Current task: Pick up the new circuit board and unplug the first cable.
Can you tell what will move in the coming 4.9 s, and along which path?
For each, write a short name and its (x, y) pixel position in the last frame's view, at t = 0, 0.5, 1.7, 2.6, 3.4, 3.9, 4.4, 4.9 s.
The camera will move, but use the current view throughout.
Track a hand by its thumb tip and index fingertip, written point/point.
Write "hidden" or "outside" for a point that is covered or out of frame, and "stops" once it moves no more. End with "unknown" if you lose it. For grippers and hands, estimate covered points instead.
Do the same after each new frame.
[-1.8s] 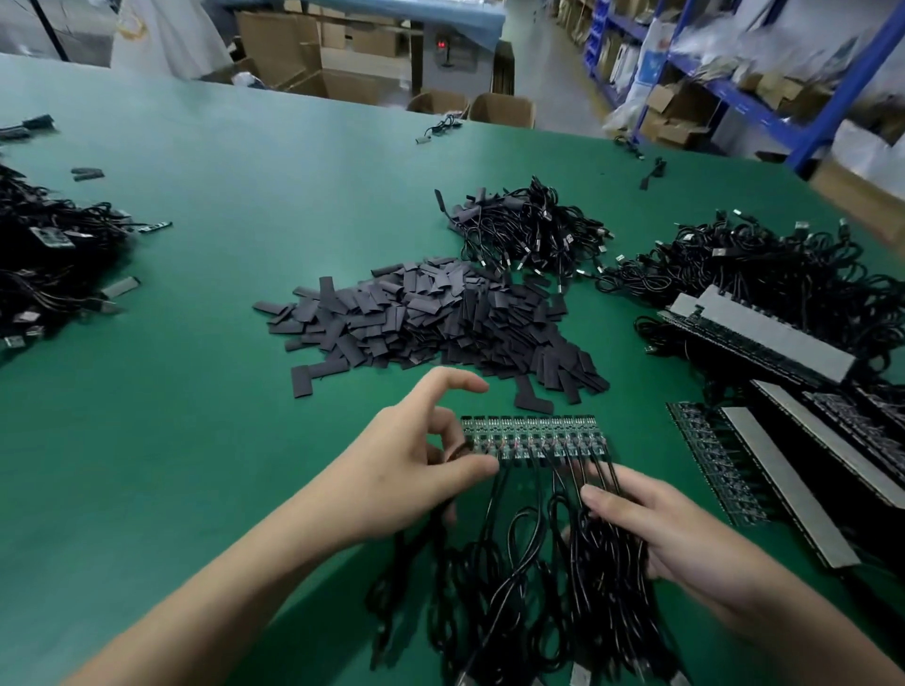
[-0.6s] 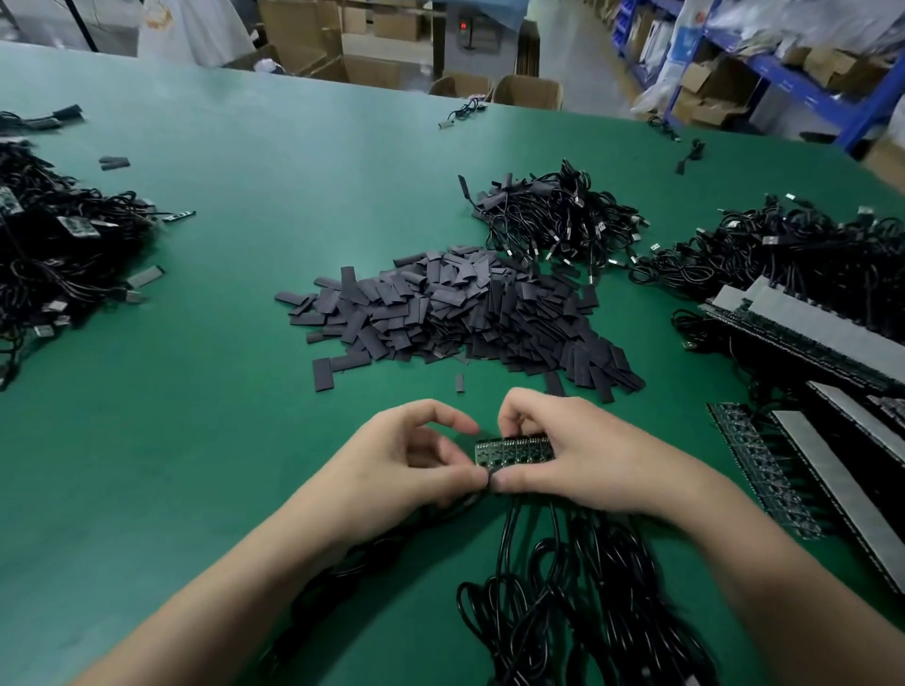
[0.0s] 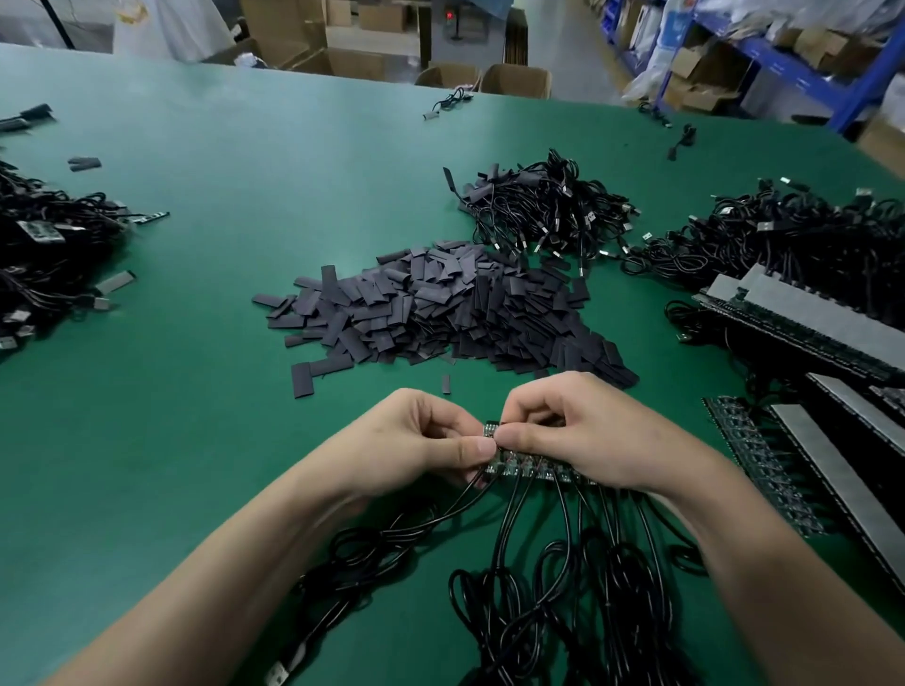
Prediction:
black USB cable with small circuit board: (491, 453) (441, 387) (530, 341) (556, 350) (544, 359) (524, 388) (538, 388) (516, 412)
left hand: (499, 455)/(491, 464) (458, 394)/(444, 399) (438, 387)/(447, 404) (397, 336)/(388, 308) (474, 370)/(472, 378) (496, 412)/(503, 393) (487, 410)/(473, 391) (488, 414)/(476, 396)
right hand: (493, 437)/(512, 453) (496, 443)/(498, 451) (490, 359)/(482, 357) (559, 346)/(574, 410) (507, 393)/(506, 380) (508, 404)/(497, 424) (541, 399)/(512, 422) (524, 416)/(539, 470)

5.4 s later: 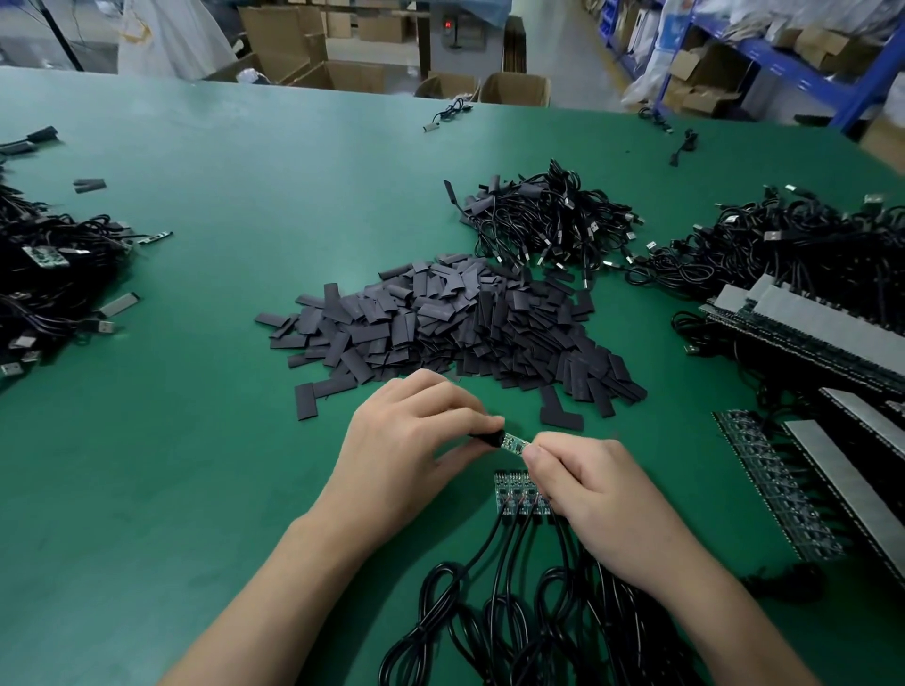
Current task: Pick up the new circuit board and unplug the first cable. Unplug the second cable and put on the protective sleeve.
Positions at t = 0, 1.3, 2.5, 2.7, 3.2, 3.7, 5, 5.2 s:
circuit board strip with black cables: (542, 496) (542, 496) (542, 496) (542, 496) (542, 496) (540, 476) (579, 469) (570, 487)
black USB cable with small circuit board: (516, 446) (513, 451) (514, 427) (483, 398) (582, 343) (547, 141) hidden hidden
black USB cable with small circuit board: (502, 494) (502, 494) (502, 494) (502, 494) (502, 494) (497, 488) (515, 452) (506, 437)
black USB cable with small circuit board: (516, 494) (516, 494) (516, 494) (516, 494) (516, 494) (512, 487) (535, 464) (523, 490)
flat black protective sleeve: (488, 437) (494, 450) (511, 424) (478, 394) (548, 313) (547, 129) hidden hidden
left hand: (495, 434)/(491, 421) (512, 452)/(508, 433) (496, 413)/(497, 405) (457, 384)/(459, 376) (514, 435)/(492, 405) (547, 506)/(508, 463) (514, 439)/(518, 452) (508, 425)/(511, 430)
right hand: (522, 446)/(564, 493) (527, 459)/(541, 485) (514, 445)/(511, 465) (527, 464)/(525, 453) (573, 345)/(573, 370) (567, 137)/(591, 108) (524, 463)/(524, 463) (509, 468)/(504, 445)

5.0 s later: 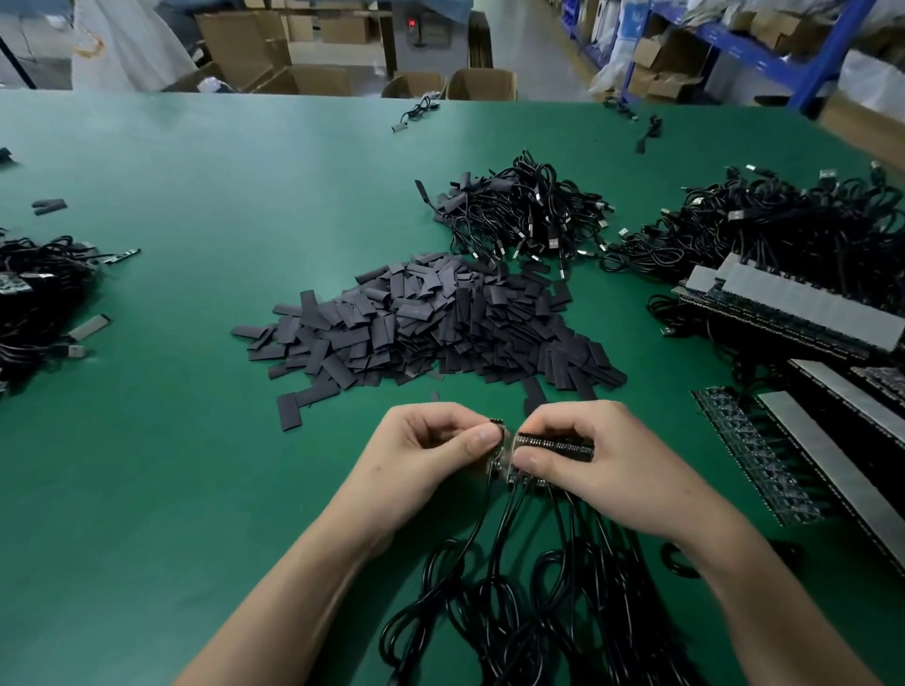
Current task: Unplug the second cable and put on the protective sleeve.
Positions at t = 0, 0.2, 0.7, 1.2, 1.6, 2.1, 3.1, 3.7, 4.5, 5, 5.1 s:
circuit board strip with black cables: (560, 457) (551, 475) (542, 479) stops
black USB cable with small circuit board: (498, 446) (489, 431) (650, 350) (535, 409) (519, 423) (529, 414) (525, 432) (523, 442) (518, 441) (513, 442) (510, 434)
black USB cable with small circuit board: (520, 455) (510, 482) stops
flat black protective sleeve: hidden hidden (322, 379) (349, 381) (502, 449) (504, 435) (484, 431) (485, 443) (481, 441) (488, 443) (480, 436)
left hand: (497, 432)/(503, 445) (490, 419)/(493, 424) (328, 390)/(323, 351) (371, 391)/(369, 365) (507, 463)/(493, 417) (518, 451)/(501, 424) (498, 436)/(491, 420) (494, 446)/(491, 430) (497, 442)/(492, 429) (501, 444)/(496, 428) (493, 438)/(487, 421)
right hand: (510, 455)/(510, 455) (494, 462)/(488, 439) (649, 367)/(630, 396) (551, 413)/(555, 454) (515, 440)/(505, 453) (521, 421)/(521, 444) (543, 421)/(536, 459) (545, 426)/(530, 462) (530, 429)/(528, 470) (521, 436)/(519, 467) (528, 442)/(530, 463)

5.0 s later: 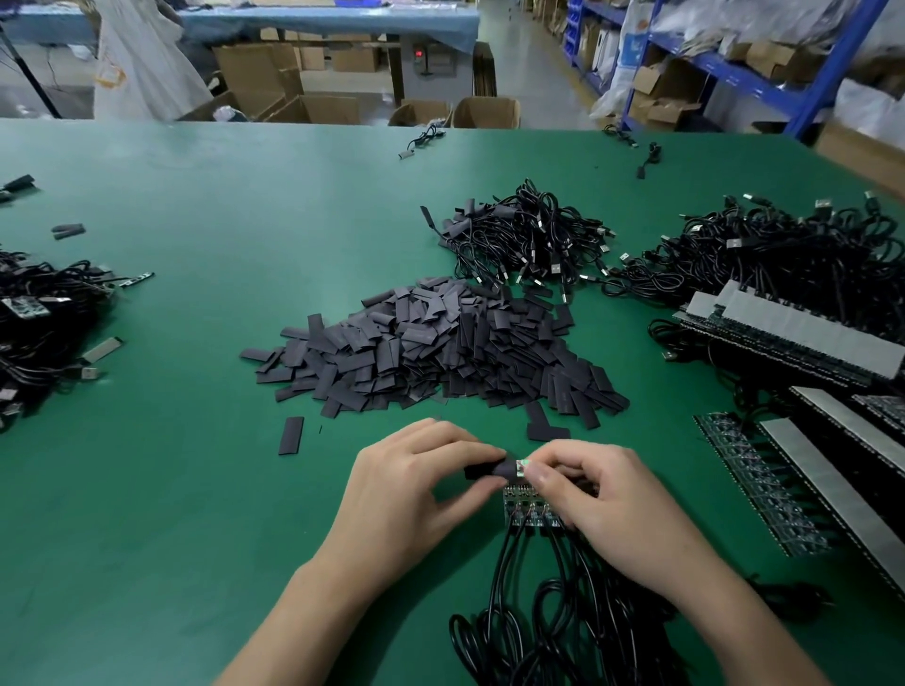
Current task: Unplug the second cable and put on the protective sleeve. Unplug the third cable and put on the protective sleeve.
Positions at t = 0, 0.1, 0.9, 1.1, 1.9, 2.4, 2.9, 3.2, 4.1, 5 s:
circuit board strip with black cables: (544, 509) (544, 509) (544, 509) (544, 509) (544, 509) (544, 509) (544, 509) (548, 500) (543, 483) (557, 501)
black USB cable with small circuit board: (516, 468) (513, 461) (511, 480) (509, 481) (512, 441) (495, 435) (537, 385) (552, 240) hidden hidden
black USB cable with small circuit board: (512, 508) (512, 508) (512, 508) (512, 508) (512, 508) (512, 508) (512, 508) (507, 502) (501, 481) (510, 496)
flat black protective sleeve: (491, 470) (483, 462) (503, 480) (502, 481) (511, 440) (492, 433) (475, 326) (499, 188) hidden hidden
left hand: (504, 471)/(498, 454) (496, 464)/(490, 447) (511, 480)/(503, 462) (512, 480)/(507, 461) (485, 445)/(484, 419) (469, 431)/(472, 417) (478, 433)/(465, 403) (548, 523)/(523, 472) (502, 472)/(498, 450) (513, 479)/(513, 495)
right hand: (524, 463)/(521, 494) (530, 470)/(533, 490) (526, 491)/(533, 524) (524, 490)/(522, 514) (531, 451)/(518, 477) (515, 469)/(507, 473) (557, 422)/(554, 439) (565, 235)/(562, 253) (507, 488)/(512, 478) (518, 489)/(523, 495)

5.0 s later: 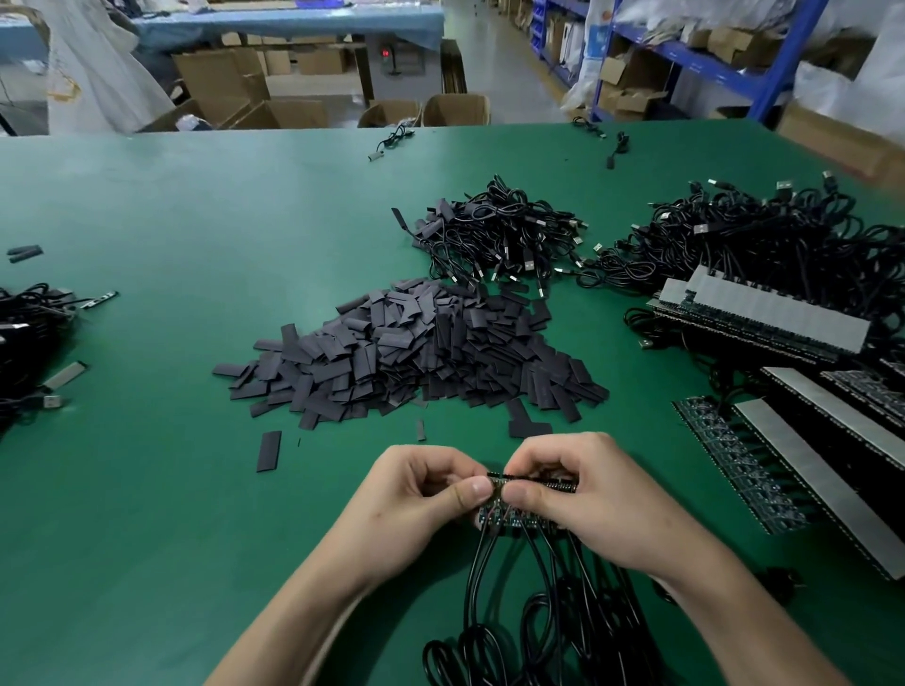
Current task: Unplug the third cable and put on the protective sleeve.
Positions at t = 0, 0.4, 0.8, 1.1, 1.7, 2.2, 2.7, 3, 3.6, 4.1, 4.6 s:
circuit board strip with black cables: (534, 501) (537, 484) (511, 462) (511, 472) stops
black USB cable with small circuit board: (489, 498) (479, 476) (363, 414) (407, 423) (570, 280) (491, 426) (505, 423) (507, 431) (497, 451) (495, 461) (493, 469)
flat black protective sleeve: hidden hidden hidden hidden hidden (399, 343) (421, 351) (466, 440) (464, 443) (458, 453) (459, 463)
left hand: (494, 480)/(495, 496) (481, 456)/(486, 475) (361, 401)/(375, 391) (399, 404)/(410, 404) (393, 336)/(397, 304) (408, 347)/(405, 332) (426, 361)/(426, 338) (469, 455)/(477, 427) (471, 454)/(473, 432) (465, 462)/(469, 439) (471, 473)/(472, 446)
right hand: (501, 488)/(506, 495) (491, 472)/(496, 477) (466, 458)/(462, 448) (411, 461)/(405, 443) (575, 293)/(562, 350) (492, 433)/(497, 476) (516, 435)/(516, 478) (519, 432)/(553, 471) (511, 445)/(557, 482) (505, 455)/(553, 486) (501, 464)/(549, 496)

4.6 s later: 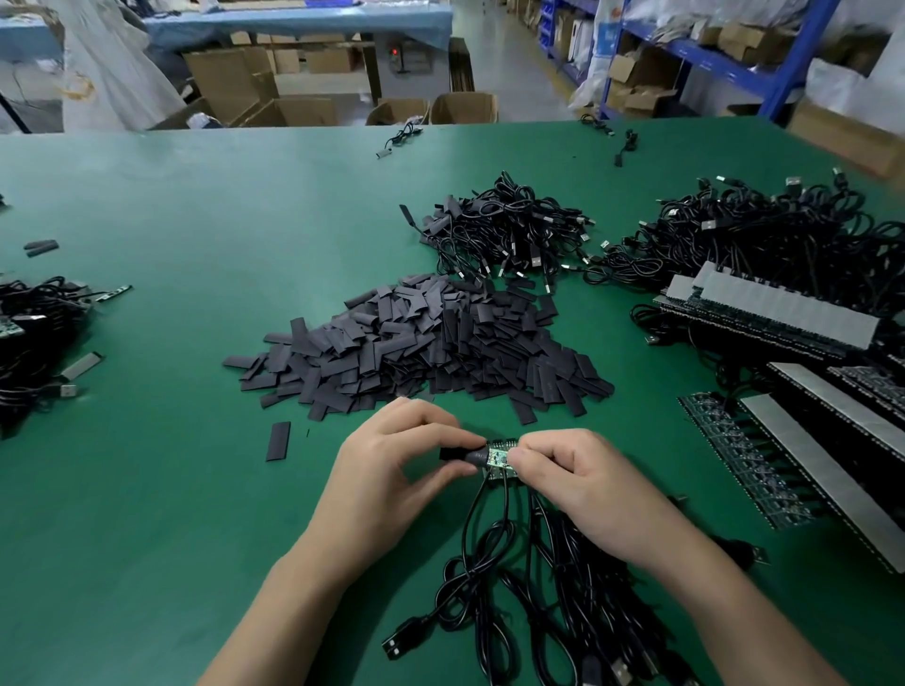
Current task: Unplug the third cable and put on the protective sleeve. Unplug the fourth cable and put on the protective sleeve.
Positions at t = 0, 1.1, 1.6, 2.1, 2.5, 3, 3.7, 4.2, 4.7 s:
black USB cable with small circuit board: (499, 458) (488, 460) (487, 431) (494, 421) (488, 420) (447, 403) (517, 129) (523, 193) (523, 193)
flat black protective sleeve: (465, 454) (477, 460) (484, 430) (491, 420) (485, 419) (439, 400) (506, 117) hidden hidden
left hand: (478, 463)/(478, 438) (493, 463)/(489, 440) (454, 432)/(456, 416) (468, 433)/(472, 401) (456, 416)/(462, 402) (412, 397)/(423, 394) (523, 482)/(504, 426) (515, 486)/(495, 430) (496, 451)/(496, 446)
right hand: (507, 454)/(554, 487) (503, 456)/(500, 478) (512, 445)/(506, 465) (515, 437)/(515, 459) (511, 437)/(509, 458) (510, 450)/(505, 449) (533, 144)/(537, 174) (543, 326)/(524, 344) (490, 450)/(497, 452)

